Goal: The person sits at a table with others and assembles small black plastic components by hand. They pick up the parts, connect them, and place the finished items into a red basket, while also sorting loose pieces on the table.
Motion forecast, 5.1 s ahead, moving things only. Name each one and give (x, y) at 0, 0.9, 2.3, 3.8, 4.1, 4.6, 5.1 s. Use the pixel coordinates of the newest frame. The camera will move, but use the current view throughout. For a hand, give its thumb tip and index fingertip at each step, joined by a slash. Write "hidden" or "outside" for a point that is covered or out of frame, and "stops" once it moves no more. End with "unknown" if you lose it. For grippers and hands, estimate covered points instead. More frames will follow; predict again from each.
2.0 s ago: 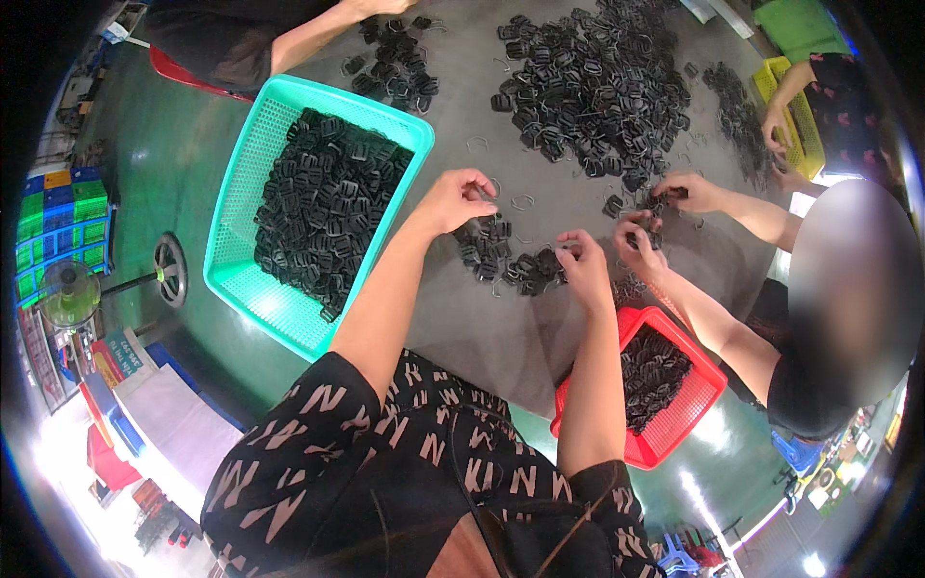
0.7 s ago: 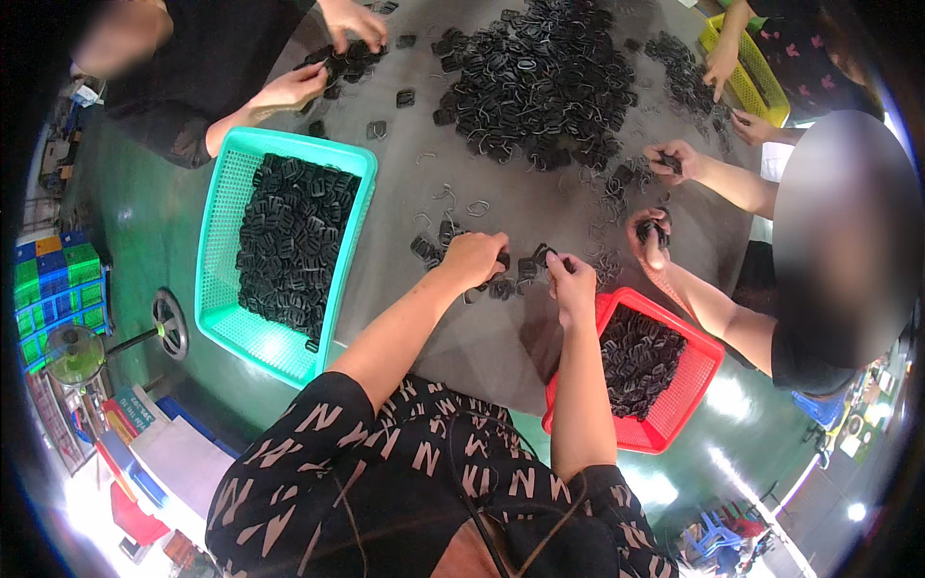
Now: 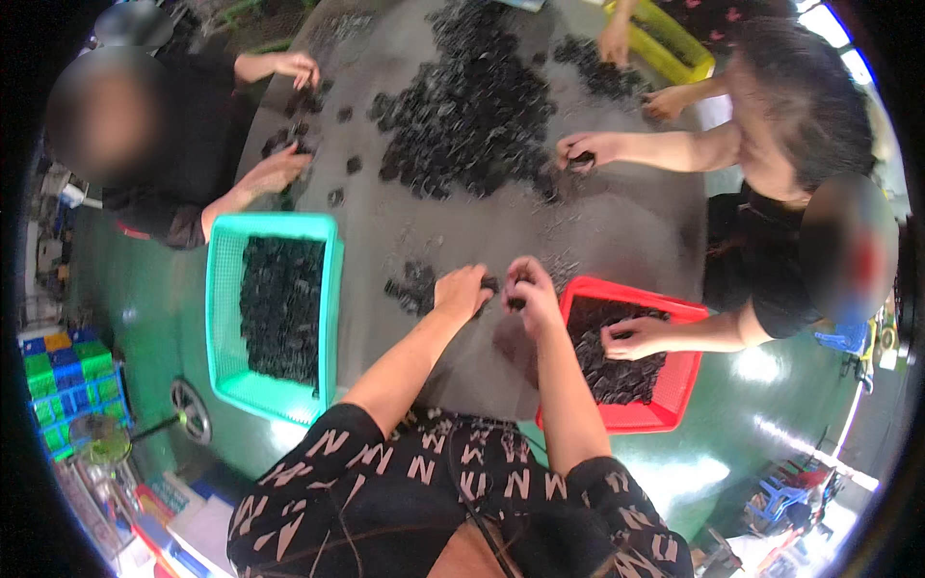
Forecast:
handful of black plastic buckles: (516, 298) (465, 306) (463, 293) (438, 314) (451, 301) (472, 288) (505, 291)
handful of black plastic buckles: (488, 285) hidden (382, 285) (406, 310) (398, 300) (392, 292) (413, 303)
left hand: (487, 298)/(479, 286) (403, 290)/(395, 286) (386, 283)/(380, 281) (409, 311)/(397, 312) (401, 305)/(391, 307) (385, 298)/(375, 298) (382, 268)/(375, 256)
right hand: (511, 295)/(514, 287) (461, 309)/(466, 293) (459, 295)/(466, 280) (439, 327)/(441, 307) (446, 313)/(454, 300) (462, 288)/(471, 287) (492, 290)/(503, 289)

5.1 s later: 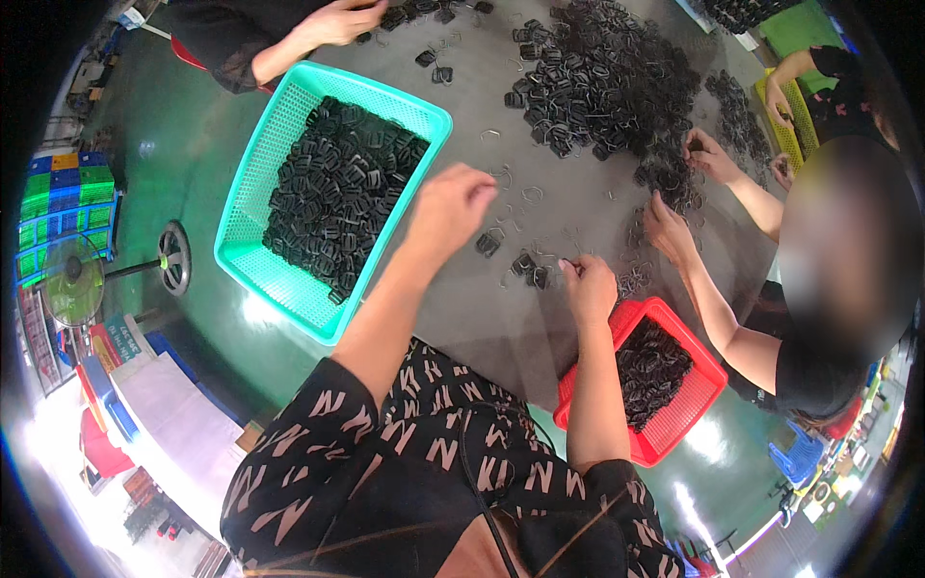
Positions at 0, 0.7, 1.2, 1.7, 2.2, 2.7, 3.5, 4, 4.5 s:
red plastic basket: (647, 380) (647, 380) (647, 380) (647, 380) (647, 380) (647, 380) (647, 380) (650, 371) (602, 373)
turquoise plastic basket: (334, 199) (334, 199) (334, 199) (334, 199) (334, 199) (334, 199) (315, 210) stops
handful of black plastic buckles: (577, 269) (561, 291) (652, 333) hidden hidden hidden hidden hidden hidden
handful of black plastic buckles: (487, 239) (499, 261) (389, 192) hidden hidden hidden hidden hidden hidden
handful of black plastic buckles: hidden hidden (528, 267) (518, 265) (520, 278) (483, 234) hidden hidden hidden
left hand: (479, 189)/(477, 173) (497, 261)/(493, 250) (416, 195)/(412, 186) (508, 270)/(510, 245) (508, 265)/(505, 259) (472, 226)/(463, 216) (254, 272)/(221, 273) (597, 385)/(595, 329) (509, 358)/(524, 319)
right hand: (566, 262)/(575, 266) (558, 282)/(568, 279) (639, 326)/(656, 323) (520, 273)/(522, 266) (548, 292)/(551, 280) (576, 281)/(588, 274) (423, 233)/(435, 207) (691, 436)/(698, 449) (673, 451)/(674, 442)

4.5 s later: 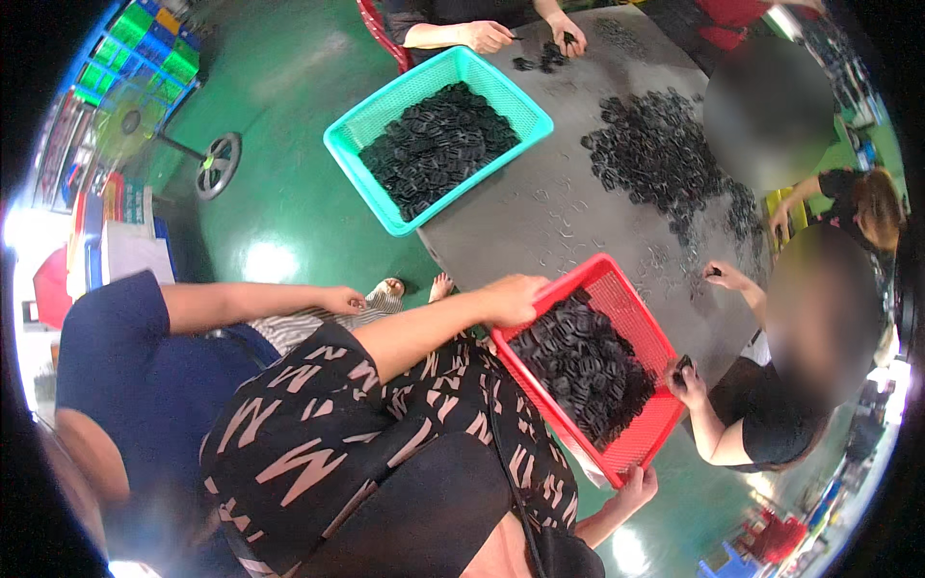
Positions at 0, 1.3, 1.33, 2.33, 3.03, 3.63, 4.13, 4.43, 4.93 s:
red plastic basket: (590, 368) (543, 138) (537, 135) (471, 66) (493, 67) (552, 113) (602, 354) (625, 409) (646, 428)
left hand: (530, 309)/(550, 287) (449, 226)/(464, 195) (447, 225)/(462, 195) (408, 183)/(431, 177) (426, 191)/(436, 161) (455, 226)/(464, 184) (527, 289)/(562, 245) (571, 361)/(607, 332) (480, 293)/(491, 273)
right hand: (633, 467)/(634, 461) (653, 10)/(649, 24) outside/(635, 15) (344, 16)/outside (443, 56)/outside (511, 128)/(590, 38) (587, 451)/(602, 450) (608, 482)/(616, 485) (577, 380)/(621, 380)

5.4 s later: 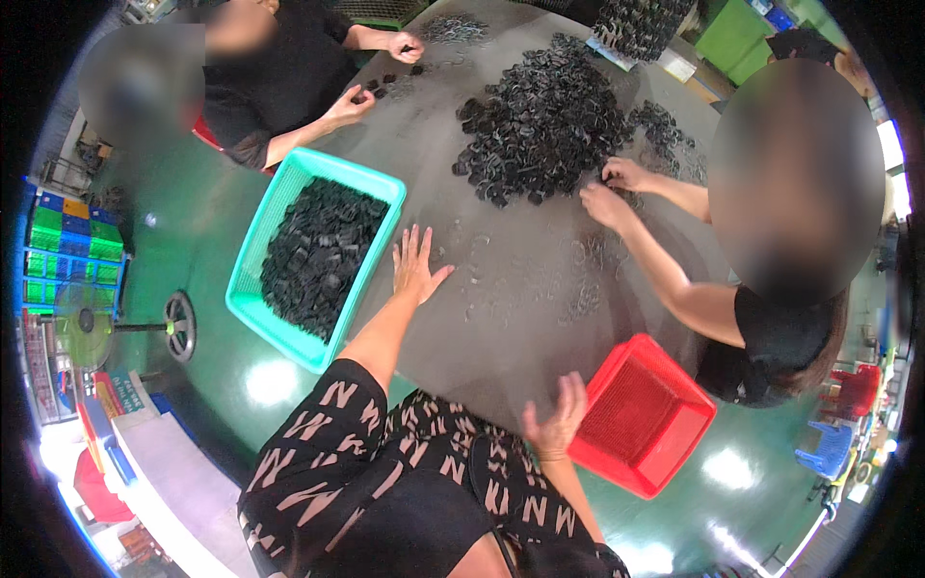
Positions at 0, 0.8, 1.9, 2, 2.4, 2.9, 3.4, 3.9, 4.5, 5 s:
heap of black buckles and metal hooks: hidden hidden hidden hidden (549, 118) (527, 227) (513, 291) (474, 293) stops
handful of black plastic buckles: hidden hidden hidden hidden hidden hidden hidden hidden (567, 278) (573, 254)
left hand: (450, 268)/(428, 229) (456, 242)/(451, 217) (451, 249)/(448, 223) (457, 238)/(454, 215) (569, 115)/(565, 95) (521, 248)/(534, 227) (488, 291)/(498, 268) (447, 292)/(452, 277) (459, 226)/(457, 220) (456, 235)/(443, 234)
right hand: (531, 404)/(565, 377) (500, 274)/(515, 248) (602, 213)/(618, 200) (597, 221)/(614, 206) (580, 243)/(600, 220) (584, 245)/(604, 244) (581, 250)/(596, 241) (526, 306)/(536, 301) (565, 268)/(568, 266) (586, 247)/(577, 244)

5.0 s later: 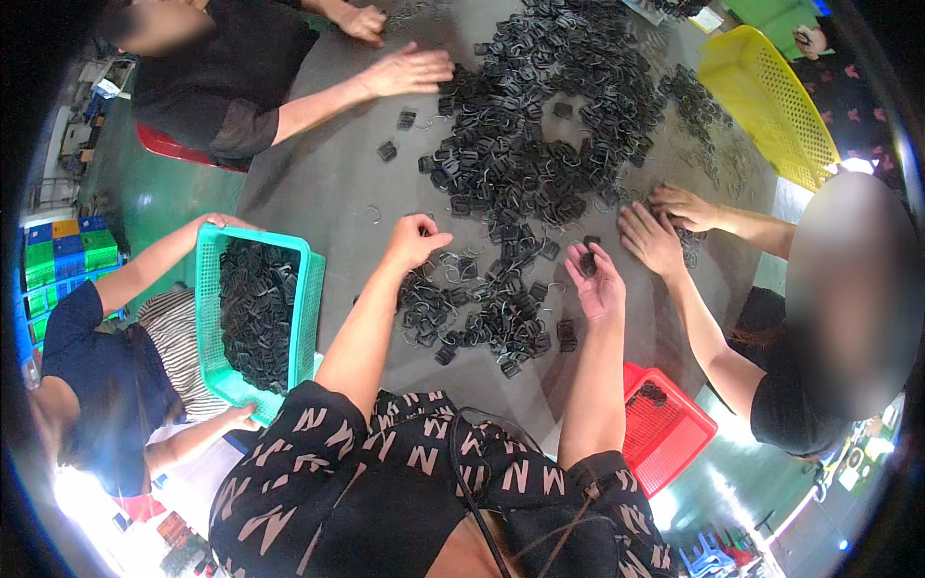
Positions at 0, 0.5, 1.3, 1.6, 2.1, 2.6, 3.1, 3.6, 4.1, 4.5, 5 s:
handful of black plastic buckles: (588, 260) (592, 254) (565, 268) (578, 294) (494, 291) (538, 287) (614, 357) (651, 402) hidden hidden hidden
handful of black plastic buckles: (426, 231) (415, 226) (393, 234) (373, 256) (353, 265) (388, 268) (381, 280) (638, 418) hidden hidden hidden
handful of black plastic buckles: hidden hidden hidden hidden hidden hidden hidden hidden (548, 315) (538, 320) (356, 281)
left hand: (446, 239)/(431, 238) (427, 231)/(410, 223) (408, 249)/(397, 238) (397, 268)/(388, 257) (368, 270)/(362, 263) (398, 275)/(384, 261) (397, 276)/(392, 273) (630, 423)/(636, 410) (545, 328)/(554, 305) (544, 323)/(540, 309) (366, 287)/(352, 277)
right hand: (604, 253)/(593, 247) (581, 246)/(596, 247) (554, 266)/(563, 264) (578, 294)/(582, 281) (483, 292)/(493, 280) (516, 279)/(522, 278) (621, 346)/(625, 349) (660, 406)/(653, 401) (555, 431)/(560, 425) (614, 465)/(616, 462) (547, 355)/(575, 345)

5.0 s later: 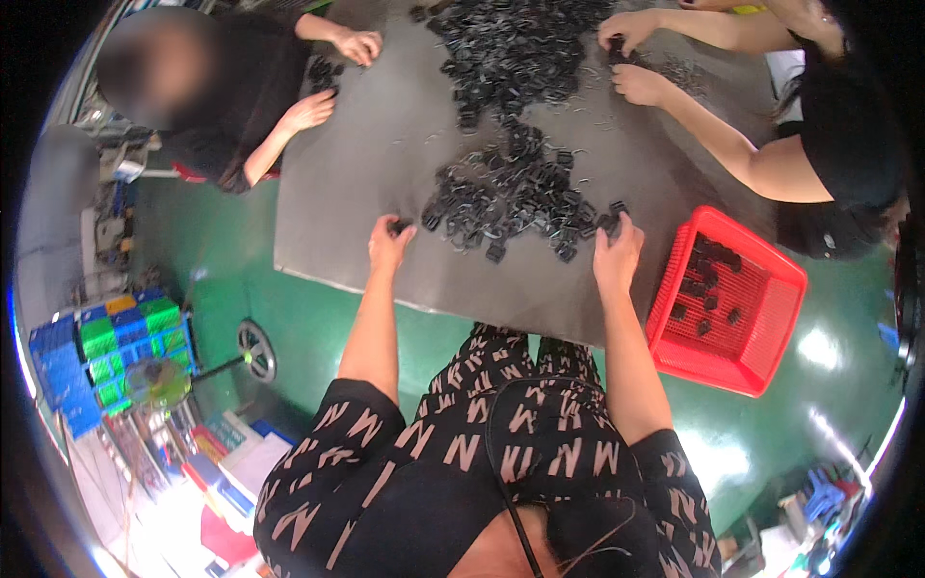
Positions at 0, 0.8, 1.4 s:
handful of black plastic buckles: (399, 225) (433, 223) (400, 246)
handful of black plastic buckles: (611, 220) (629, 231) (702, 304)
left hand: (409, 227)/(394, 223) (441, 232)/(428, 217) (405, 252)/(401, 239)
right hand: (595, 233)/(618, 215) (618, 233)/(631, 228) (698, 289)/(719, 298)

